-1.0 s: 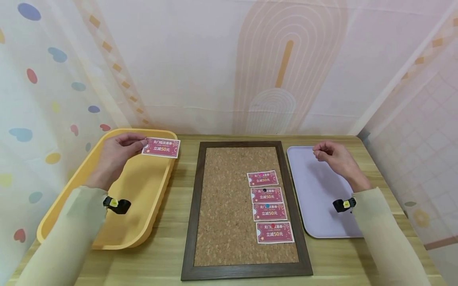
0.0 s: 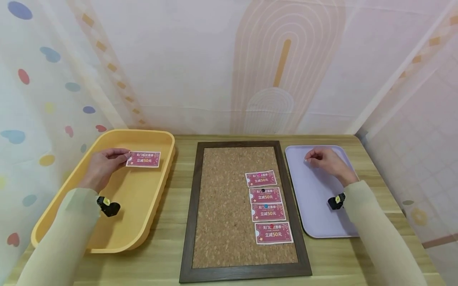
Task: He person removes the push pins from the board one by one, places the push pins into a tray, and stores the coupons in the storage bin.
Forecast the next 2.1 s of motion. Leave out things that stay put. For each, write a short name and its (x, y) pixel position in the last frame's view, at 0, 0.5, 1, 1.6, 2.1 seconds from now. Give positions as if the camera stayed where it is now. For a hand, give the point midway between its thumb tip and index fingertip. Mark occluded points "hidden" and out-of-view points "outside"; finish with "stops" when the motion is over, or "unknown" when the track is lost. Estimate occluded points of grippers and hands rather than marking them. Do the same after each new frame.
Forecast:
left hand: (123, 154) (126, 160) (128, 145) (164, 142) (194, 150)
right hand: (296, 160) (294, 162) (295, 157) (285, 156) (271, 161)

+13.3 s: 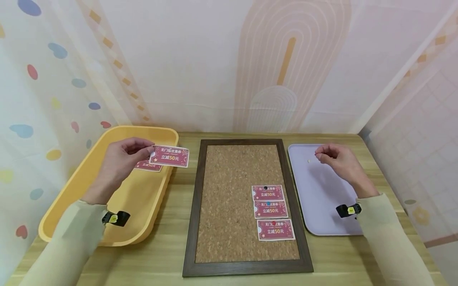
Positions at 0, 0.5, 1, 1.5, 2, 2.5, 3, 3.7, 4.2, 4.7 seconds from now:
pink coupon: (170, 156) (158, 162) (150, 166) (147, 174) (145, 177) stops
pink push pin: (316, 155) (317, 161) (315, 162) (313, 164) stops
left hand: (145, 148) (134, 153) (129, 160) (126, 167) (125, 170) (125, 171) (125, 158) (156, 152) (186, 164) (218, 178)
right hand: (305, 155) (306, 161) (304, 162) (302, 163) (302, 166) (302, 166) (303, 162) (302, 160) (293, 165) (280, 173)

